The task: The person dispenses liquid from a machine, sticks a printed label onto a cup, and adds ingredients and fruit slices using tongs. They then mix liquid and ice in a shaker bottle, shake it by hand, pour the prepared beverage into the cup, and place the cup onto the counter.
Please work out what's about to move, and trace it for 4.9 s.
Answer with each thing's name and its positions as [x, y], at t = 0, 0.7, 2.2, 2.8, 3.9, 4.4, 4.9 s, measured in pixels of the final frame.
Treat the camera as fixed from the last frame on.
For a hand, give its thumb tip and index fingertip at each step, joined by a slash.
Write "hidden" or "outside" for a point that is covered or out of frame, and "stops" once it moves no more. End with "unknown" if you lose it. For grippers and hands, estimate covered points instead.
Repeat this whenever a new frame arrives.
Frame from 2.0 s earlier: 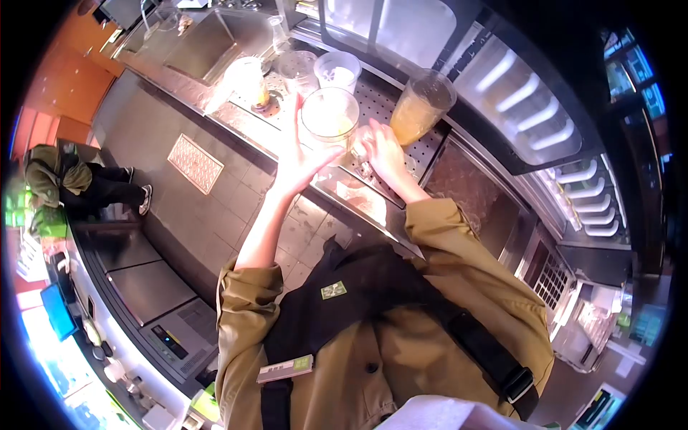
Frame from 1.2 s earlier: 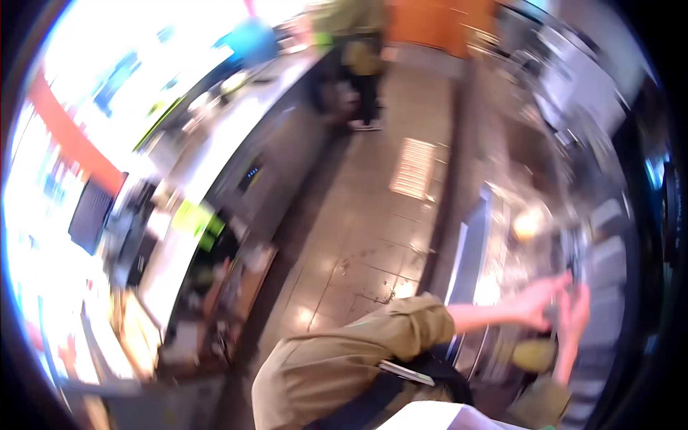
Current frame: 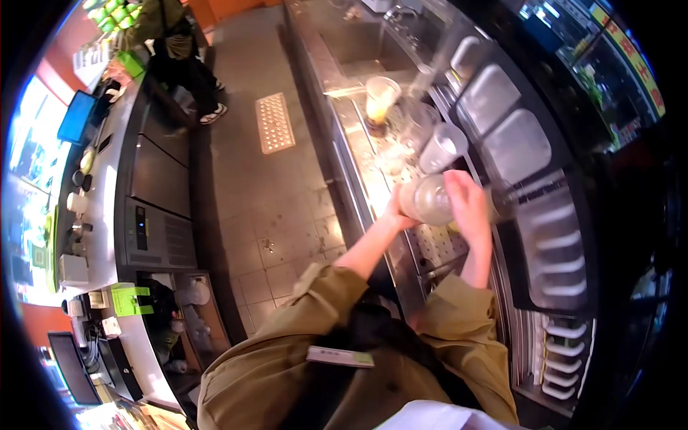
clear shaker bottle with milky drink: [415, 200] [128, 143] [174, 71] [160, 12] [153, 29] [159, 26] [169, 20]
clear domed shaker lid: [439, 200] [154, 206] [182, 80] [150, 40] [134, 62] [144, 57] [156, 50]
left hand: [399, 181]/[424, 187] [105, 132]/[137, 105] [170, 70]/[186, 64] [160, 7]/[174, 1] [149, 16]/[165, 7] [154, 19]/[169, 14] [163, 13]/[178, 9]
right hand: [446, 178]/[446, 176] [172, 258]/[158, 177] [163, 79]/[188, 61] [141, 55]/[156, 29] [136, 77]/[157, 47] [140, 75]/[161, 46] [141, 82]/[166, 59]

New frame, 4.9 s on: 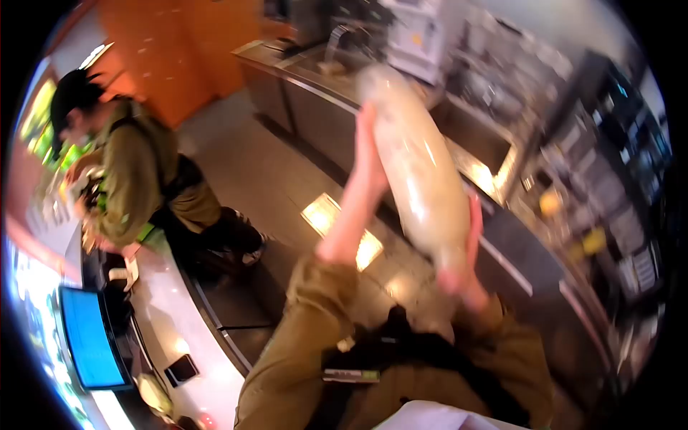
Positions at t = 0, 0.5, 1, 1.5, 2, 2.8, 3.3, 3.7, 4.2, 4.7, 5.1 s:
clear shaker bottle with milky drink: [411, 150] [528, 224] [609, 251] [612, 224] [605, 193] [622, 231] [625, 238] [625, 250] [621, 239] [614, 275] [577, 258]
clear domed shaker lid: [444, 239] [530, 315] [598, 307] [608, 264] [602, 246] [619, 269] [617, 270] [619, 284] [620, 275] [617, 306] [592, 270]
left hand: [367, 122]/[389, 118] [499, 155]/[527, 147] [604, 232]/[598, 202] [604, 193]/[599, 184] [584, 151]/[589, 154] [615, 200]/[610, 192] [618, 226]/[616, 213] [620, 226]/[620, 210] [616, 225]/[604, 207] [611, 267]/[610, 238] [553, 250]/[548, 240]
right hand: [427, 314]/[442, 247] [518, 330]/[561, 283] [590, 335]/[610, 293] [605, 295]/[612, 257] [604, 267]/[622, 229] [621, 281]/[630, 250] [616, 294]/[630, 262] [617, 304]/[629, 269] [618, 302]/[629, 258] [610, 318]/[623, 278] [611, 291]/[602, 254]

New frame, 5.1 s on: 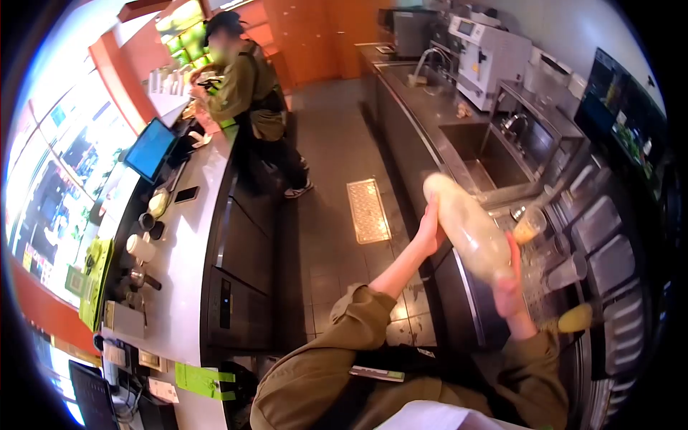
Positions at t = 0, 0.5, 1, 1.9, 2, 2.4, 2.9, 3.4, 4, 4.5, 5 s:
clear shaker bottle with milky drink: [462, 220] [481, 346] [493, 332] [534, 305] [540, 305] [555, 290] [561, 282] stops
clear domed shaker lid: [493, 263] [508, 337] [510, 321] [545, 280] [554, 283] [584, 284] [578, 285] [577, 285] [581, 284] stops
left hand: [435, 200]/[452, 206] [469, 365]/[495, 313] [487, 349]/[497, 300] [534, 319]/[530, 271] [541, 317]/[540, 270] [557, 303]/[571, 260] [555, 294]/[580, 263] [554, 289]/[580, 262] [556, 289]/[581, 264] [555, 287]/[584, 264] [546, 290]/[573, 257]
right hand: [498, 291]/[509, 240] [524, 326]/[518, 337] [544, 351]/[556, 344] [557, 310]/[573, 304] [580, 307]/[588, 297] [602, 278]/[591, 274] [595, 282]/[586, 276] [591, 283]/[583, 280] [597, 284]/[587, 279] [595, 285]/[587, 278] [600, 283]/[592, 276]

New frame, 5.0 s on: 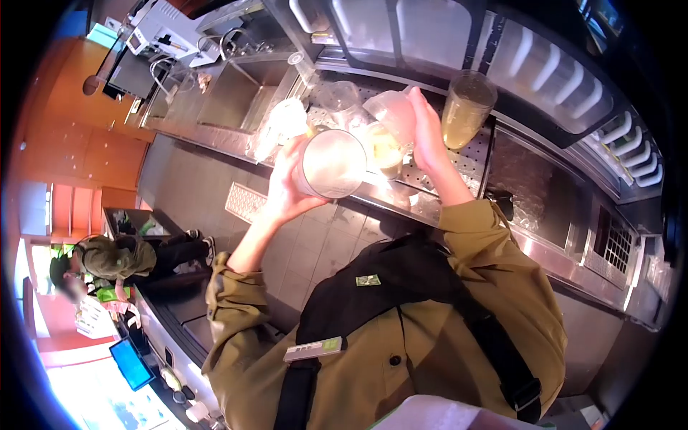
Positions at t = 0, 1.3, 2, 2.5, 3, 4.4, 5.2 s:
clear shaker bottle with milky drink: [329, 167] [334, 157] [334, 153] [320, 153] [336, 141] [196, 348] [159, 342]
clear domed shaker lid: [393, 114] [395, 114] [394, 115] [396, 113] [383, 105] [190, 331] [160, 341]
translucent plastic serving cup: [383, 150] [383, 150] [383, 150] [383, 150] [383, 150] [164, 293] [136, 330]
left hand: [331, 196]/[303, 143] [336, 184]/[346, 123] [336, 183]/[347, 119] [332, 174]/[356, 114] [349, 172]/[332, 97] [214, 344]/[194, 347] [162, 337]/[166, 352]
right hand: [415, 89]/[397, 91] [417, 93]/[400, 94] [415, 92]/[398, 93] [418, 89]/[400, 91] [400, 86]/[385, 82] [159, 297]/[136, 277] [133, 335]/[126, 331]

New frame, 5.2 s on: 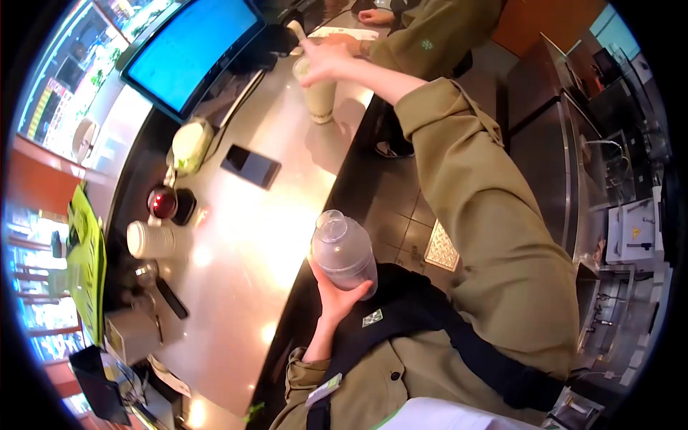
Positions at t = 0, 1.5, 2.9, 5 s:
clear shaker bottle with milky drink: [353, 271] [582, 328] [554, 344] [554, 344]
clear domed shaker lid: [338, 236] [592, 326] hidden hidden
second clear domed shaker lid: hidden [505, 429] [578, 323] [577, 329]
left hand: [370, 282]/[306, 250] [577, 337]/[591, 316] [576, 318]/[569, 324] [563, 322]/[559, 327]
right hand: [306, 85]/[305, 47] outside [586, 330]/[581, 328] [580, 339]/[585, 343]

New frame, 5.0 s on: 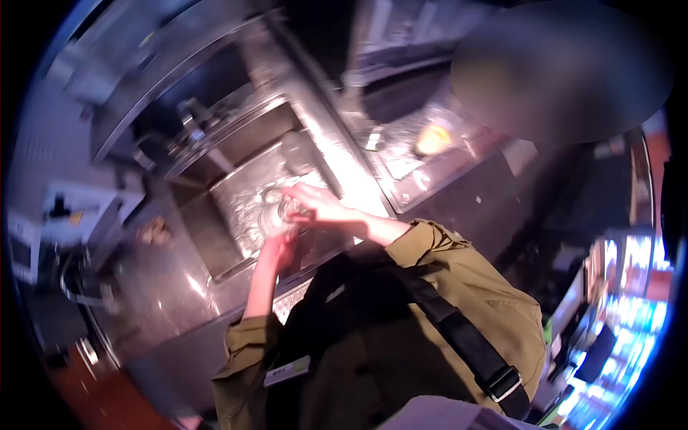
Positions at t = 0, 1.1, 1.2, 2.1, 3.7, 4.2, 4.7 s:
clear shaker bottle with yellow drink: hidden [481, 64] [478, 67] [486, 101] [588, 147] [586, 172] [582, 195]
second clear domed shaker lid: [277, 213] [517, 44] [516, 42] [545, 96] [618, 171] [603, 182] [606, 188]
left hand: [290, 233]/[300, 227] [526, 60]/[508, 37] [527, 57]/[505, 31] [500, 97]/[502, 84] [639, 166]/[634, 145] [624, 200]/[604, 161] [629, 198]/[617, 166]
right hand: [295, 217]/[286, 190] [516, 47]/[512, 30] [515, 46]/[509, 30] [567, 106]/[550, 84] [615, 193]/[625, 179] [621, 190]/[628, 181] [605, 198]/[621, 193]

